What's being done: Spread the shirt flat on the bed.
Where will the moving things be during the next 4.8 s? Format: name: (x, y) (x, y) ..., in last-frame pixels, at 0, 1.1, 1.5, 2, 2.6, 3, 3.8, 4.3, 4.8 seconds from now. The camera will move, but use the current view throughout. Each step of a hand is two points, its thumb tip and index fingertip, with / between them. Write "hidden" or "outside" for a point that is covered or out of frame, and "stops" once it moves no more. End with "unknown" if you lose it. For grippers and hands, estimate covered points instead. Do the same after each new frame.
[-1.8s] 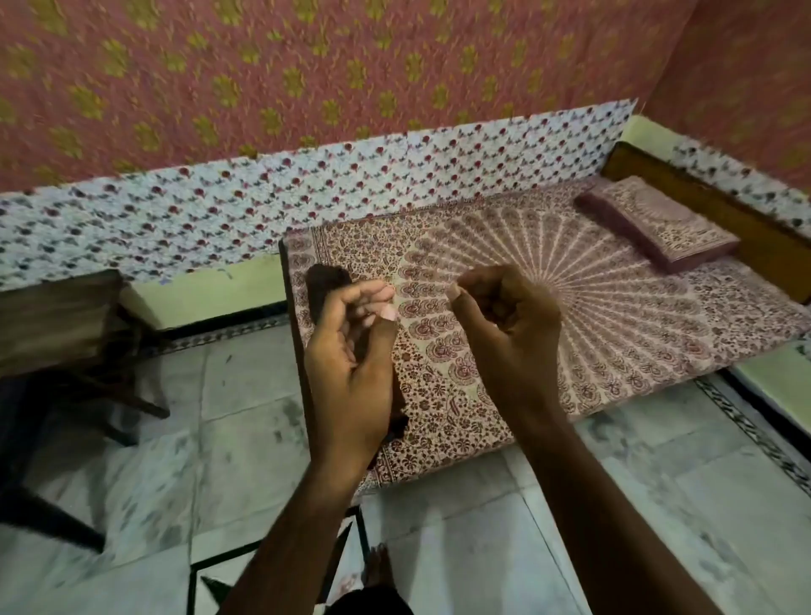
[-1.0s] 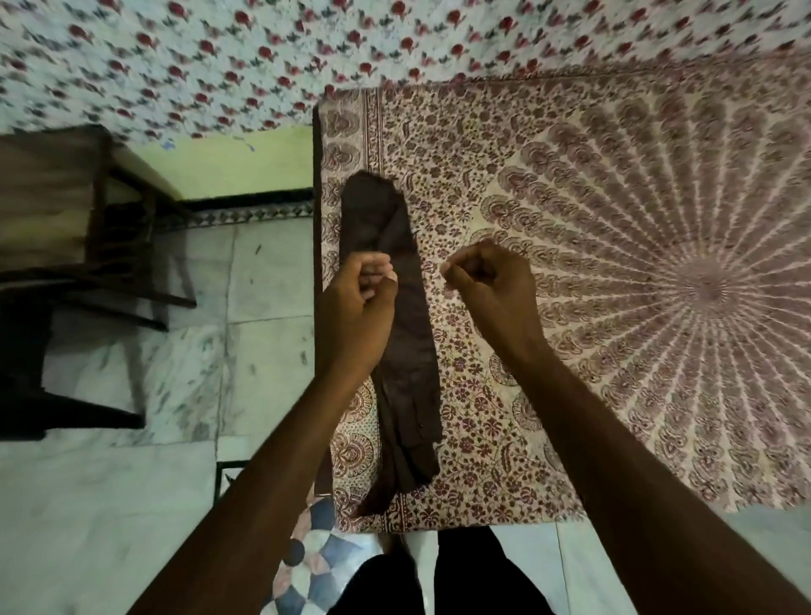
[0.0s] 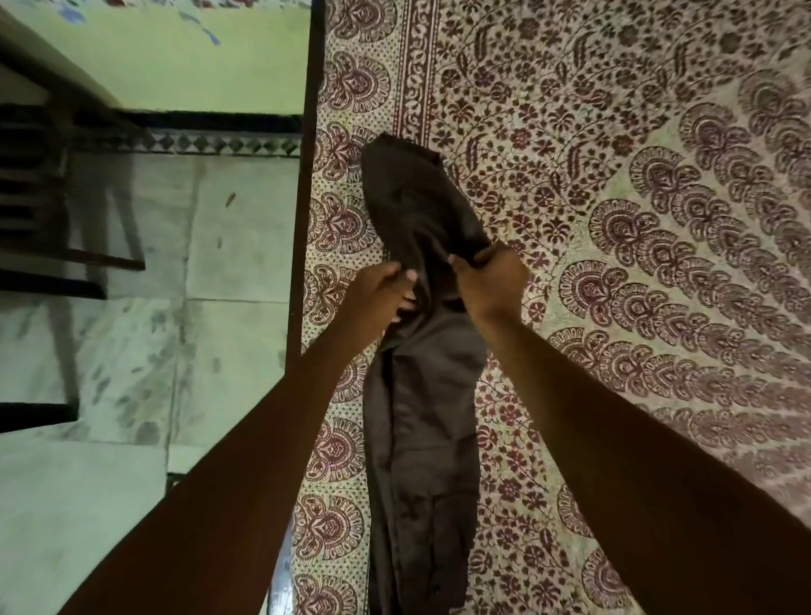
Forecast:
left hand: (406, 284)/(410, 291) outside/(608, 197) unknown

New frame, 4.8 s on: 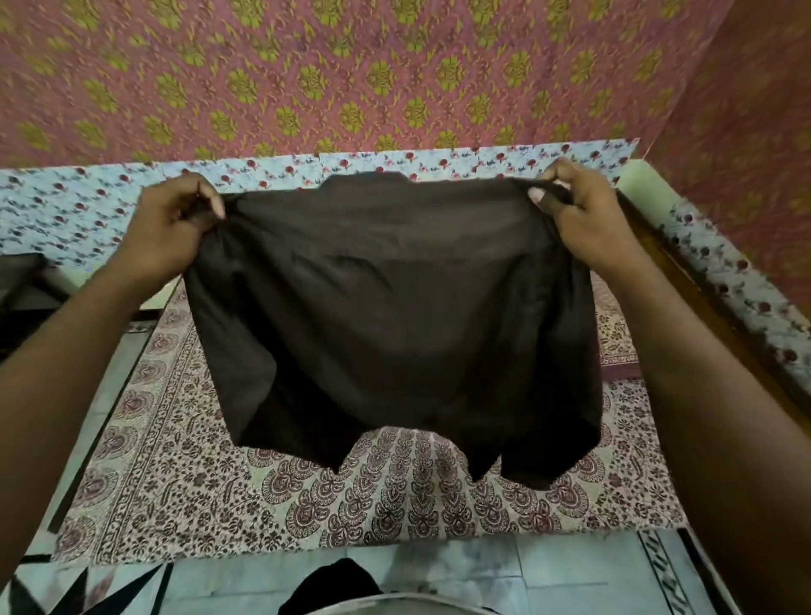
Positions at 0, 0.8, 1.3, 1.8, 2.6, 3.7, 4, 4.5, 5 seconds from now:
dark brown long-sleeved shirt: (399, 323) (391, 315) (397, 324) (405, 341) (398, 344) (398, 353) stops
left hand: (216, 220)/(227, 220) (317, 263)/(327, 236) (336, 281)/(341, 256) (353, 285)/(351, 272) (366, 363)/(358, 346) (323, 414)/(304, 408) (326, 433)/(303, 418) (377, 438)/(366, 396) (399, 427)/(396, 385)
right hand: (534, 191)/(537, 197) (475, 238)/(467, 237) (453, 260)/(450, 260) (441, 277)/(448, 267) (407, 367)/(407, 352) (440, 423)/(451, 412) (465, 436)/(479, 433) (422, 431)/(419, 407) (439, 417)/(438, 400)

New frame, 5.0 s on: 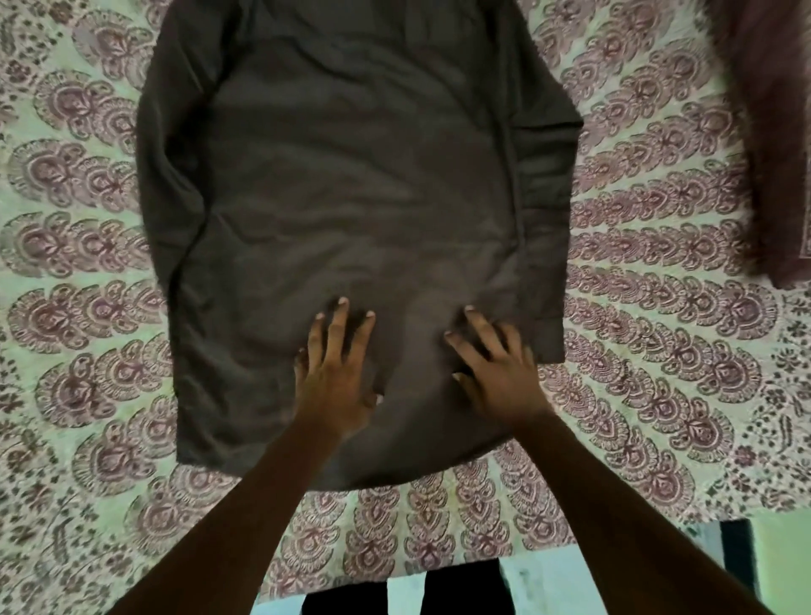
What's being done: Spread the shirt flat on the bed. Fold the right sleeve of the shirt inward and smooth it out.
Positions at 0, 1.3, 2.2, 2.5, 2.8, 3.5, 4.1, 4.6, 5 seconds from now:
dark brown long-sleeved shirt: (361, 228) (362, 207) (363, 212) (360, 219) (361, 210) (374, 219) (391, 175) (368, 179) (368, 179)
left hand: (378, 401)/(367, 315) (504, 309)/(485, 214) (637, 235)/(617, 220) (612, 249)/(600, 231) (614, 218)/(619, 221) (677, 165)/(658, 128) (669, 132)/(685, 136) (666, 146)/(656, 108) (576, 107)/(568, 79)
right hand: (457, 374)/(455, 334) (603, 271)/(596, 264) (643, 306)/(634, 299) (664, 308)/(648, 297) (682, 253)/(680, 227) outside outside outside (700, 104)/(698, 58)

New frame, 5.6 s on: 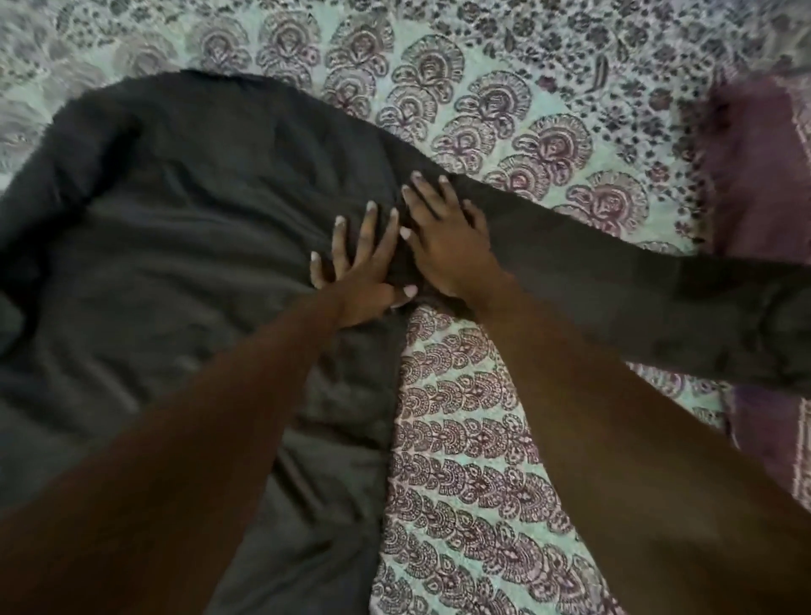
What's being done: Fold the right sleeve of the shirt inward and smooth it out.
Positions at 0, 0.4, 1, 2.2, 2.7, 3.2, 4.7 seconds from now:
left hand: (414, 290)/(396, 215) (422, 292)/(401, 216) (420, 288)/(401, 215) (546, 318)/(543, 251) (545, 320)/(544, 253) (441, 310)/(439, 281) outside/(218, 572)
right hand: (404, 234)/(403, 189) (456, 226)/(485, 180) (425, 258)/(431, 213) (633, 337)/(658, 279) outside (600, 363)/(649, 294) (303, 524)/(339, 465)

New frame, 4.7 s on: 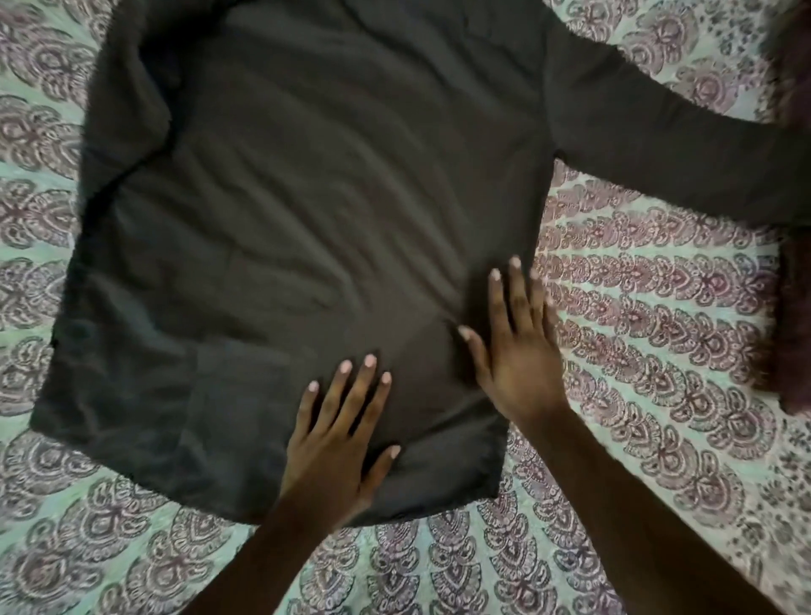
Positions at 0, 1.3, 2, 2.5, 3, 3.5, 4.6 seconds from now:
left hand: (390, 442)/(377, 376) (285, 432)/(285, 367) (288, 444)/(288, 363) (289, 448)/(290, 362) (231, 394)/(236, 331) (182, 420)/(180, 362) (93, 364)/(87, 312)
right hand: (466, 326)/(499, 275) (365, 407)/(412, 359) (373, 437)/(422, 402) (397, 440)/(444, 412) (417, 471)/(477, 460) (227, 446)/(240, 385) (184, 387)/(194, 321)

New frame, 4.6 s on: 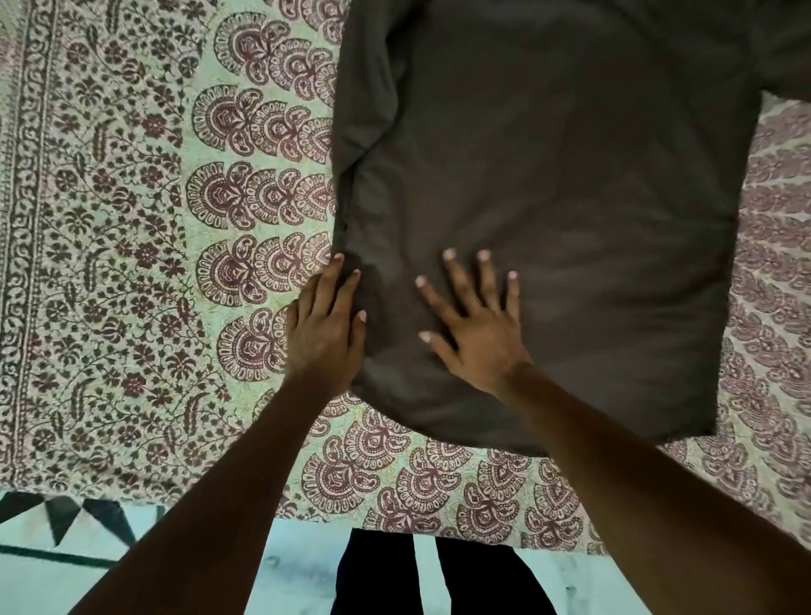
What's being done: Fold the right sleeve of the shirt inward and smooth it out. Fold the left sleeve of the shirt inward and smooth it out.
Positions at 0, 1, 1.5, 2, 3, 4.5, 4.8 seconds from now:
dark brown long-sleeved shirt: (551, 178) (538, 166) (550, 175) (530, 173) (540, 157) stops
left hand: (360, 313)/(351, 272) (237, 198)/(236, 196) (107, 146)/(124, 136) (20, 3)/outside (66, 47)/(40, 4) outside outside
right hand: (424, 331)/(429, 275) (364, 201)/(377, 233) (313, 111)/(321, 113) (284, 14)/(326, 1) (158, 57)/(149, 2) (445, 65)/(475, 33) (468, 40)/(486, 18)

